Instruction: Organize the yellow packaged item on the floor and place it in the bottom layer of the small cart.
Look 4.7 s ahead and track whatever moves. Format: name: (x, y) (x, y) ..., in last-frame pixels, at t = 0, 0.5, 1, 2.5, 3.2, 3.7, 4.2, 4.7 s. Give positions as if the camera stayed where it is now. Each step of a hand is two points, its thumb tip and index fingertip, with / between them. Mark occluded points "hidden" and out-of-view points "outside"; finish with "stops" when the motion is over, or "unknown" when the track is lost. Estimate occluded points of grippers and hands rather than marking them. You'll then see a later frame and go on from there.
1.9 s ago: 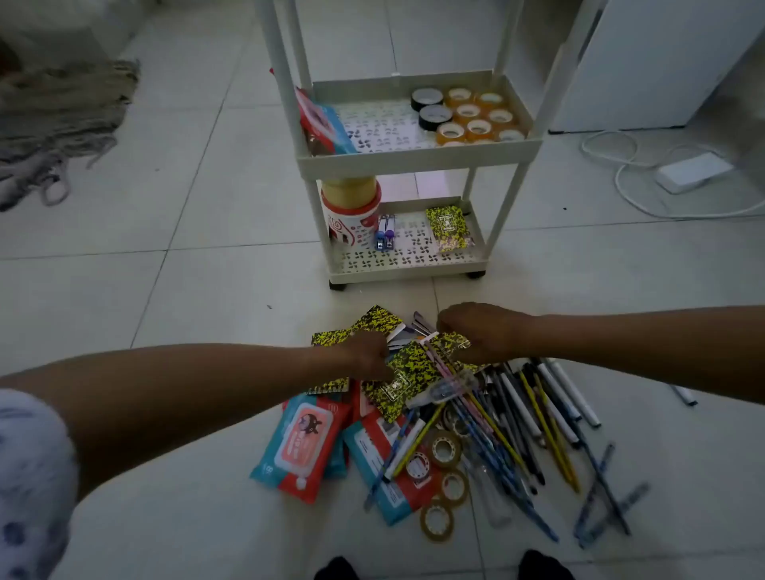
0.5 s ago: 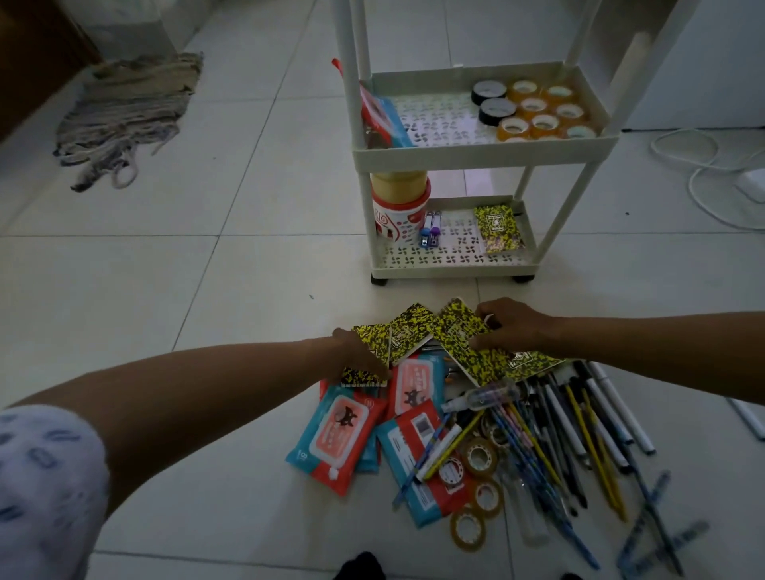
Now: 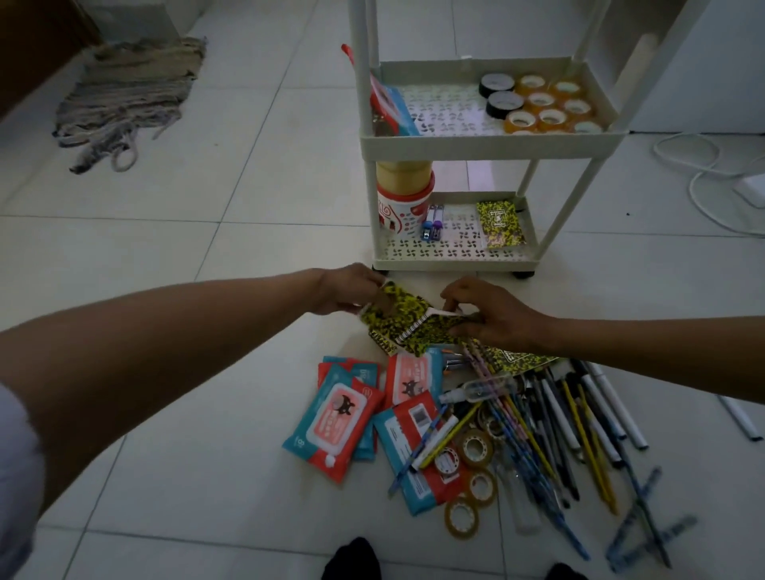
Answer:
yellow and black patterned packet: (392, 315) (449, 306) (495, 323) (468, 309) (430, 331) (435, 325) (444, 317) (432, 308)
yellow and black patterned packet: (414, 321) (414, 321) (409, 319) (475, 310) (434, 329) (439, 324) (448, 318) (437, 308)
yellow and black patterned packet: (433, 331) (462, 310) (497, 324) (466, 308) (428, 332) (433, 326) (441, 317) (430, 309)
yellow and black patterned packet: (514, 360) (514, 360) (514, 360) (514, 360) (514, 341) (505, 344) (491, 310) (444, 307)
left hand: (395, 312)/(399, 299) (453, 260)/(471, 280) (421, 338)/(390, 301) (488, 299)/(466, 288) (439, 323)/(409, 304) (445, 318)/(414, 299) (445, 290)/(426, 290) (445, 281)/(403, 274)
right hand: (451, 333)/(448, 315) (464, 304)/(471, 301) (499, 314)/(509, 318) (470, 298)/(453, 301) (516, 348)/(541, 312) (515, 355)/(507, 321) (484, 296)/(469, 308) (522, 320)/(536, 301)

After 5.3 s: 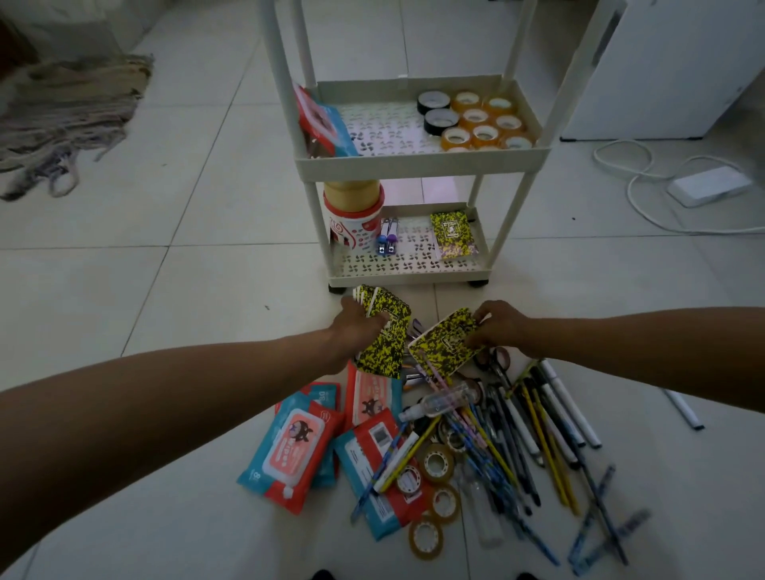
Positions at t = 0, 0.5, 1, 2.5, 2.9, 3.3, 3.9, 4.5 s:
yellow and black patterned packet: (381, 331) (407, 318) (370, 313) (400, 295) (442, 262) (452, 227) stops
yellow and black patterned packet: (381, 331) (407, 318) (370, 313) (400, 295) (442, 262) (452, 227) stops
yellow and black patterned packet: (381, 331) (407, 318) (370, 313) (400, 295) (442, 262) (452, 227) stops
yellow and black patterned packet: (384, 331) (409, 319) (370, 313) (400, 293) (443, 260) (452, 225) stops
yellow and black patterned packet: (446, 341) (428, 322) (368, 312) (400, 291) (444, 257) (453, 222) stops
left hand: (392, 308)/(357, 300) (407, 291)/(404, 289) (359, 326)/(378, 296) (400, 299)/(398, 305) (441, 266)/(428, 271) (449, 225)/(437, 240) (455, 221)/(437, 235) (449, 255)/(431, 225)
right hand: (466, 345)/(477, 329) (432, 287)/(420, 286) (379, 328)/(365, 316) (415, 304)/(409, 307) (461, 270)/(460, 277) (464, 296)/(463, 304) (446, 320)/(446, 330) (447, 323)/(451, 338)

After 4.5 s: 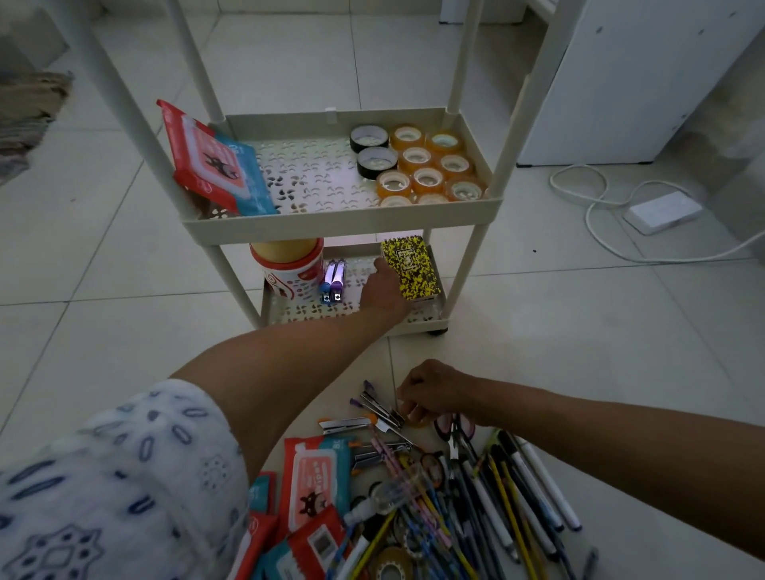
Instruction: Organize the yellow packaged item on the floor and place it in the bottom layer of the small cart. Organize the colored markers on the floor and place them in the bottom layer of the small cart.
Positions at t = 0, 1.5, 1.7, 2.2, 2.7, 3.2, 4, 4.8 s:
nail clipper with purple tip: (379, 404) (379, 404) (379, 404) (376, 395) (367, 362) (372, 310) (349, 303) (348, 276)
nail clipper with orange tip: (345, 425) (345, 425) (345, 425) (357, 422) (335, 399) (348, 402) (356, 399) (358, 392)
left hand: (403, 302)/(382, 268) (333, 413)/(343, 400) (334, 437)/(335, 406) (338, 429)/(345, 401) (314, 407)/(307, 389) (324, 405)/(313, 397) (332, 408)/(324, 401) (332, 393)/(329, 390)
right hand: (400, 391)/(406, 408) (409, 419)/(408, 411) (382, 419)/(389, 398) (364, 418)/(385, 390) (363, 377)/(372, 381) (364, 325)/(364, 326) (352, 274)/(361, 268) (346, 291)/(355, 292)

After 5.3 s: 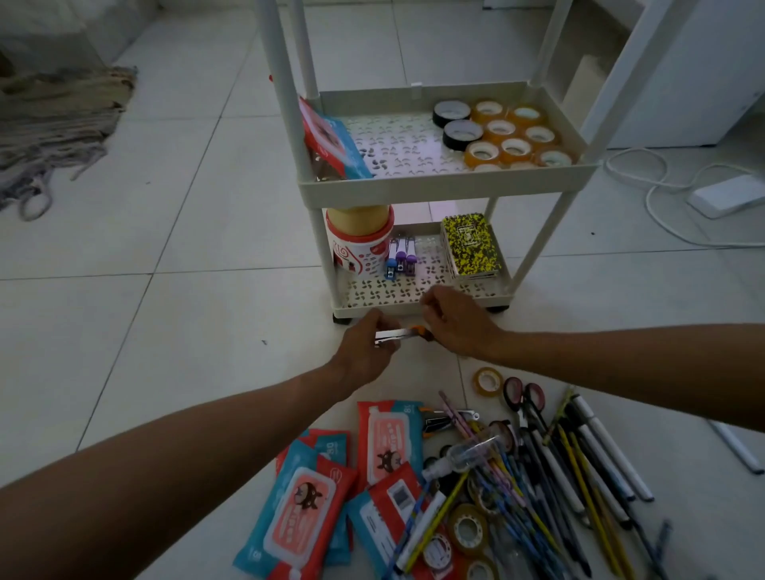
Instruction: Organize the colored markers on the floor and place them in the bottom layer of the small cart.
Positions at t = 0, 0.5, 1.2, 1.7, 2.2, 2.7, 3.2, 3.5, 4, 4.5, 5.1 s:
nail clipper with orange tip: (400, 335) (416, 318) (462, 350) (468, 349) (452, 341) (420, 305) (433, 315) (433, 299) (423, 272) (419, 244) (422, 254)
nail clipper with orange tip: (449, 417) (449, 417) (449, 417) (449, 410) (417, 384) (386, 352) (381, 342) (379, 344) (395, 345) (389, 347) (397, 346)
left hand: (395, 343)/(394, 332) (420, 320)/(412, 320) (433, 425)/(420, 388) (437, 427)/(429, 391) (424, 361)/(407, 381) (398, 332)/(399, 330) (410, 309)/(412, 315) (410, 300)/(411, 312) (406, 342)/(412, 335) (399, 340)/(406, 345) (410, 339)/(415, 344)
right hand: (428, 306)/(427, 309) (413, 325)/(410, 333) (463, 339)/(460, 354) (470, 337)/(469, 353) (452, 330)/(453, 338) (428, 307)/(423, 308) (425, 324)/(425, 318) (423, 302)/(427, 304) (425, 268)/(424, 261) (423, 254)/(421, 258) (426, 273)/(428, 258)

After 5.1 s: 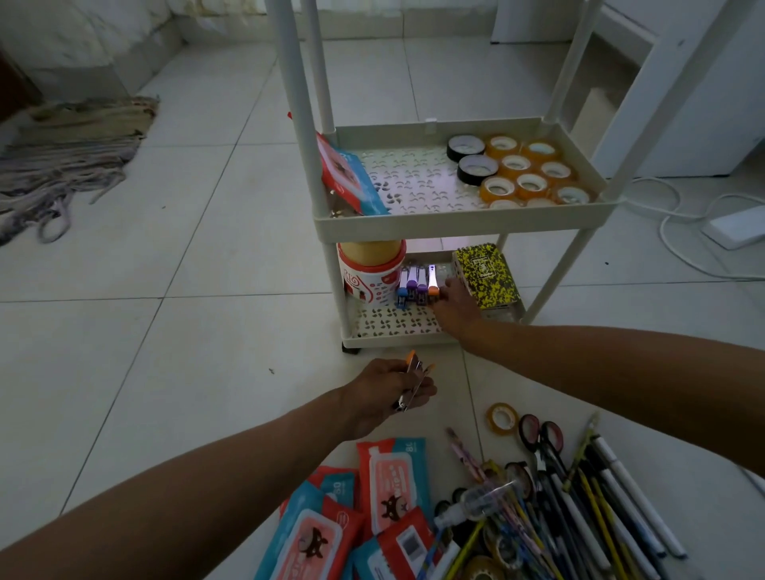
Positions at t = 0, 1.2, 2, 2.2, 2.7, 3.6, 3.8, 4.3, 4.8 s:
nail clipper with orange tip: (409, 380) (424, 339) (442, 306) (443, 289) (447, 285) (446, 278) stops
left hand: (422, 374)/(427, 378) (449, 355)/(408, 326) (418, 361)/(420, 362) (417, 370)/(421, 370) (417, 367)/(415, 359) (421, 318)/(421, 324) (427, 318)/(426, 321) (430, 317)/(428, 318) (422, 319)/(418, 321)
right hand: (438, 303)/(439, 288) (439, 330)/(441, 339) (431, 291)/(444, 299) (435, 292)/(447, 300) (440, 307)/(455, 297) (438, 308)/(432, 307) (438, 302)/(433, 300) (438, 310)/(429, 307) (421, 302)/(431, 300)

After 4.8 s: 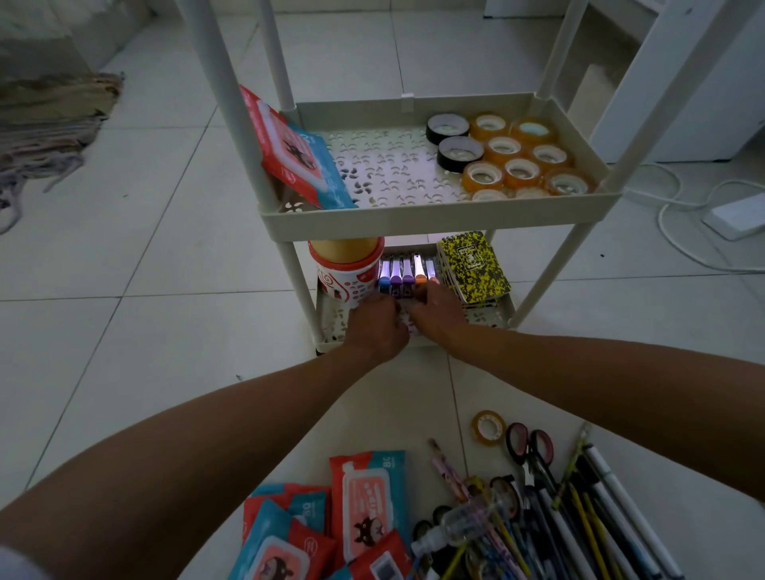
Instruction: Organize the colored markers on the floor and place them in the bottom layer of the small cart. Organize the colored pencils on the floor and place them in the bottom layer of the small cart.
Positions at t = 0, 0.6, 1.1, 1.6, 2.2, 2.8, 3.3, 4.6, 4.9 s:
bunch of pink pencils: (463, 489) (463, 489) (463, 489) (463, 489) (438, 466) (442, 443) (452, 446) (420, 460) (422, 468)
bunch of yellow and blue pencils: (514, 542) (514, 542) (514, 542) (514, 542) (514, 542) (514, 542) (514, 542) (505, 476) (515, 494)
left hand: (403, 320)/(399, 322) (396, 328)/(401, 313) (422, 435)/(432, 429) (447, 482)/(462, 467) (400, 459)/(421, 438) (415, 479)/(425, 476) (441, 488)/(445, 506) (438, 490)/(448, 506) (442, 493)/(461, 509)
right hand: (401, 303)/(412, 299) (437, 314)/(427, 310) (463, 419)/(453, 417) (510, 470)/(496, 462) (476, 508)/(459, 462) (483, 467)/(480, 466) (491, 457)/(491, 464) (514, 525)/(533, 520) (526, 521)/(523, 528)

